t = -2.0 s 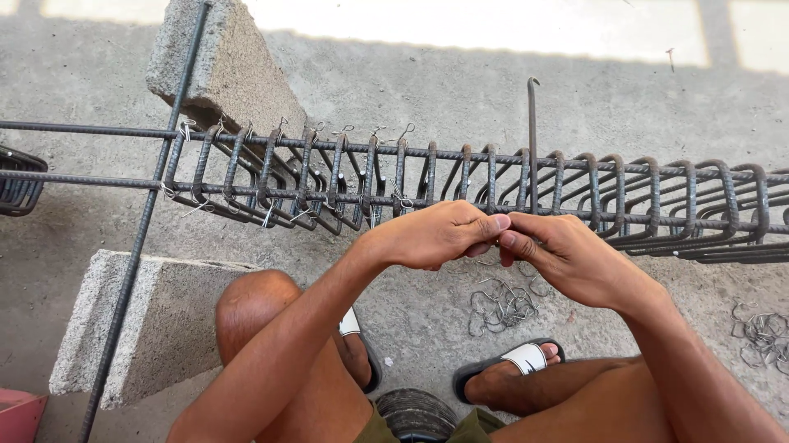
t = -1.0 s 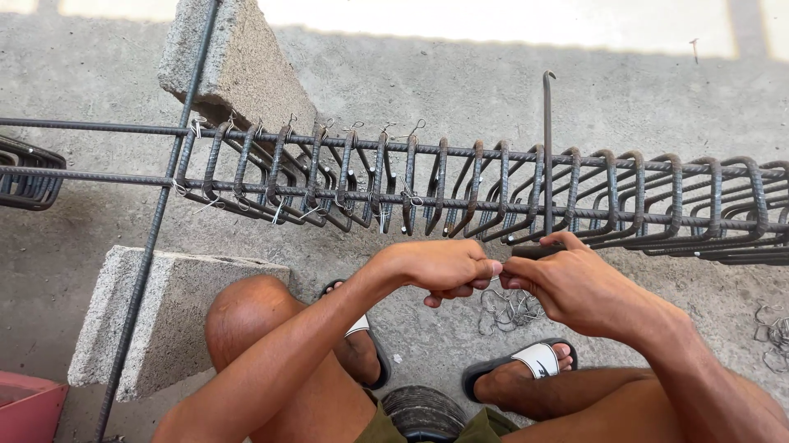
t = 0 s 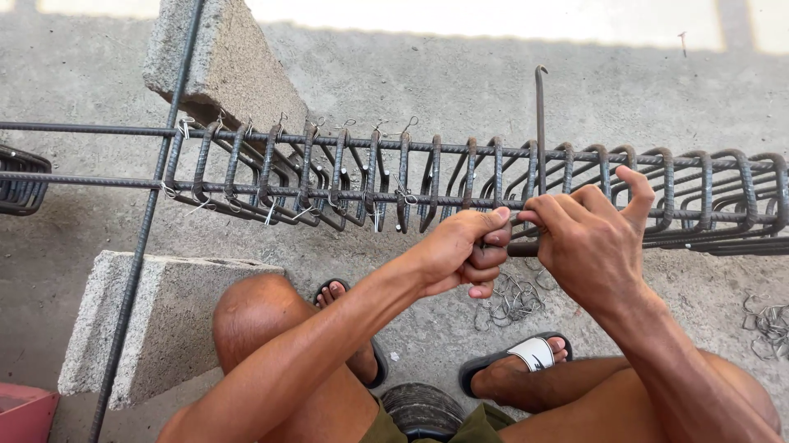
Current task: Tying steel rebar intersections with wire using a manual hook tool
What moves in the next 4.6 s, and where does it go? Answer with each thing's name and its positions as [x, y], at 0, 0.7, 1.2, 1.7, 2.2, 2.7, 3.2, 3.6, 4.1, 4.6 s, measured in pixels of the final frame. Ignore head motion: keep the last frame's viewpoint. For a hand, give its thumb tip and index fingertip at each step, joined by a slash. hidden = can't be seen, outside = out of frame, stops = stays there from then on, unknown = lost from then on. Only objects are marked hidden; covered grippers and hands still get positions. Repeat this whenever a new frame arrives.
piece of thin tie wire: [513, 215] [505, 230] [507, 220] [509, 229] [509, 234] [509, 233] [509, 231] [504, 240] [501, 231] [511, 240]
left hand: [503, 204]/[485, 240] [498, 220]/[488, 259] [487, 224]/[493, 224] [501, 215]/[503, 236] [499, 217]/[504, 245] [500, 215]/[507, 245] [500, 221]/[490, 245] [493, 233]/[491, 245] [485, 219]/[497, 253] [495, 231]/[471, 272]
right hand: [543, 199]/[536, 209] [515, 220]/[521, 218] [529, 232]/[523, 223] [535, 241]/[516, 240] [564, 246]/[522, 246] [531, 247]/[510, 244] [538, 246]/[518, 243] [526, 233]/[517, 241] [527, 239]/[530, 236] [537, 244]/[536, 240]

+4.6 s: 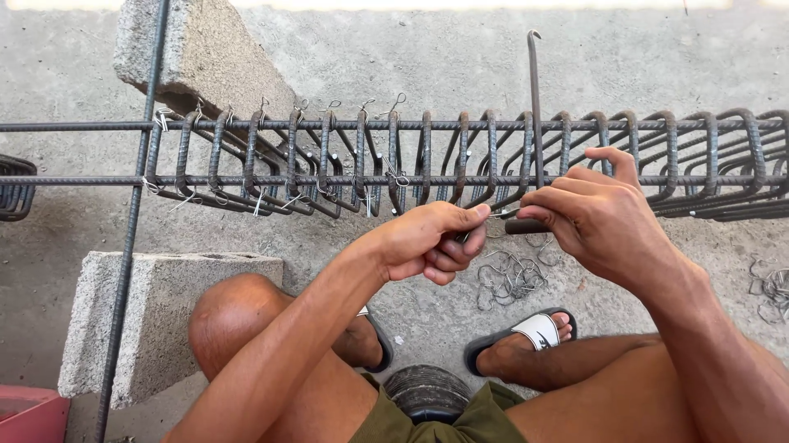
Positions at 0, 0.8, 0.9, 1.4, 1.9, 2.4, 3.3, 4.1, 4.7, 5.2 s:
piece of thin tie wire: [502, 214] [504, 220] [509, 219] [514, 215] [510, 200] [495, 155] [490, 154] [475, 141] [498, 178] [504, 185]
left hand: [485, 206]/[462, 249] [492, 210]/[516, 251] [493, 212]/[509, 255] [502, 214]/[481, 244] [491, 190]/[497, 224] [468, 161]/[479, 169] [458, 152]/[478, 171] [453, 126]/[473, 168] [484, 161]/[476, 188] [496, 175]/[481, 198]
right hand: [529, 216]/[528, 213] [533, 218]/[531, 214] [537, 218]/[532, 211] [538, 218]/[543, 218] [535, 204]/[538, 210] [528, 155]/[546, 157] [523, 166]/[544, 161] [511, 150]/[511, 141] [517, 185]/[518, 184] [521, 185]/[530, 204]

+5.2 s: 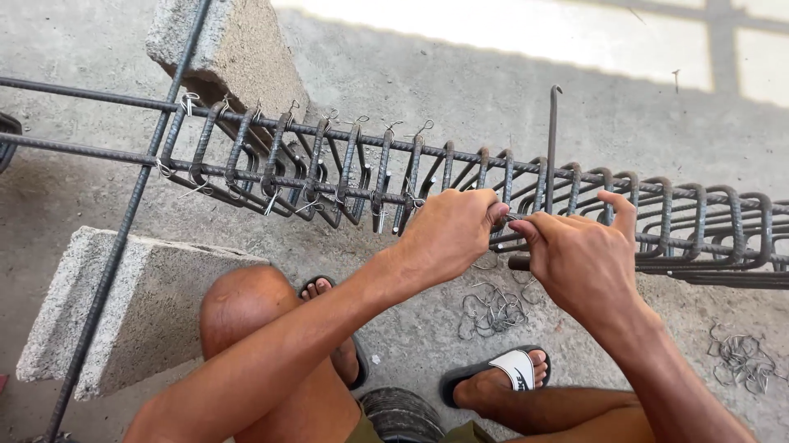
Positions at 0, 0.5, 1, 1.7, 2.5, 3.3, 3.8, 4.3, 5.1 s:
piece of thin tie wire: [509, 218] [513, 203] [513, 209] [513, 219] [521, 204] [527, 198] [528, 184] [506, 127] [494, 120]
left hand: [504, 208]/[486, 226] [494, 176]/[472, 199] [514, 181]/[493, 206] [515, 178]/[501, 222] [527, 190]/[498, 216] [523, 176]/[482, 197] [518, 156]/[492, 201] [493, 107]/[485, 156] [453, 83]/[433, 126]
right hand: [525, 220]/[529, 240] [531, 225]/[526, 240] [508, 224]/[499, 233] [515, 242]/[518, 268] [523, 202]/[528, 232] [548, 211]/[533, 224] [534, 208]/[541, 207] [540, 134]/[529, 156] [543, 144]/[541, 133]

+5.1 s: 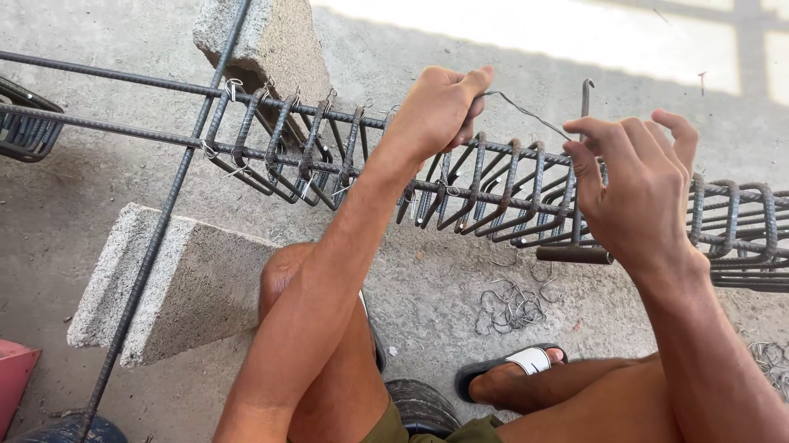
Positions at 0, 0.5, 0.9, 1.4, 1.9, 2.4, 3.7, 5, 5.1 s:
piece of thin tie wire: [528, 112] [527, 144] [501, 170] [483, 156] [478, 151] [476, 149] [486, 162] hidden hidden
left hand: [487, 75]/[467, 117] [484, 103]/[467, 142] [471, 88]/[461, 99] [470, 113]/[460, 121] [460, 111]/[459, 116] [470, 103]/[462, 110] [485, 164]/[469, 127] [477, 126]/[479, 139] [477, 124]/[476, 137]
right hand: [574, 137]/[574, 126] [582, 141]/[586, 147] [536, 183]/[545, 184] [495, 159]/[507, 167] [497, 162]/[503, 167] [497, 163]/[505, 170] [496, 157]/[503, 161] [569, 201]/[588, 175] [569, 206]/[585, 175]

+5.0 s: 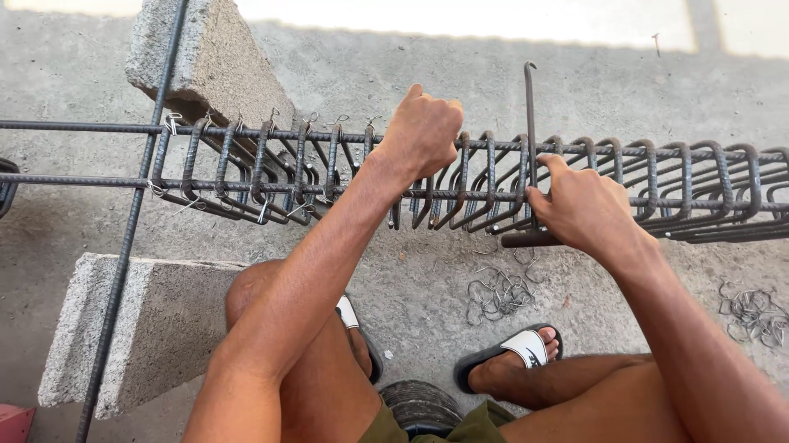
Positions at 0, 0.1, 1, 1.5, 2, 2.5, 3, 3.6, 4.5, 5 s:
T-handled metal hook tool: [533, 151] [533, 151] [565, 163] [541, 229] [512, 226] [509, 228] [490, 242] [509, 237] [489, 235] [491, 234]
left hand: [435, 125]/[439, 138] [435, 123]/[436, 136] [430, 120]/[442, 112] [452, 106]/[455, 99] [454, 132]/[452, 118] [463, 128]/[460, 115] [460, 126]/[459, 111] [451, 126]/[446, 123] [450, 116]/[453, 126] [447, 118]/[449, 124]
right hand: [534, 188]/[551, 159] [534, 193]/[548, 160] [583, 187]/[552, 177] [578, 258]/[535, 248] [534, 239]/[497, 235] [530, 242]/[490, 238] [505, 281]/[471, 259] [527, 274]/[528, 233] [506, 303]/[505, 250] [517, 304]/[514, 255]

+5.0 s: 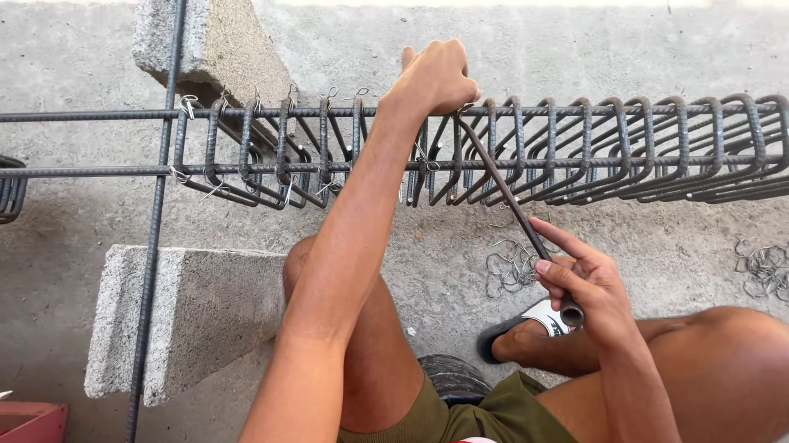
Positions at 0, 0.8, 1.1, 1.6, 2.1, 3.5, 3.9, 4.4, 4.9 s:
T-handled metal hook tool: [512, 202] [506, 202] [502, 204] [499, 204] [551, 181] [597, 193] [555, 181] [503, 202] [529, 195]
left hand: [455, 91]/[458, 97] [457, 74]/[460, 86] [462, 84]/[460, 93] [454, 99]/[459, 103] [468, 102]/[461, 96] [455, 107]/[457, 103] [489, 113]/[459, 106] [467, 103]/[463, 104] [474, 111]/[471, 108]
right hand: [542, 269]/[534, 223] [545, 264]/[530, 237] [537, 263]/[527, 251] [522, 272]/[496, 233] [608, 230]/[576, 230] [673, 221]/[633, 222] [615, 224]/[580, 219] [549, 263]/[522, 248] [585, 236]/[545, 233]

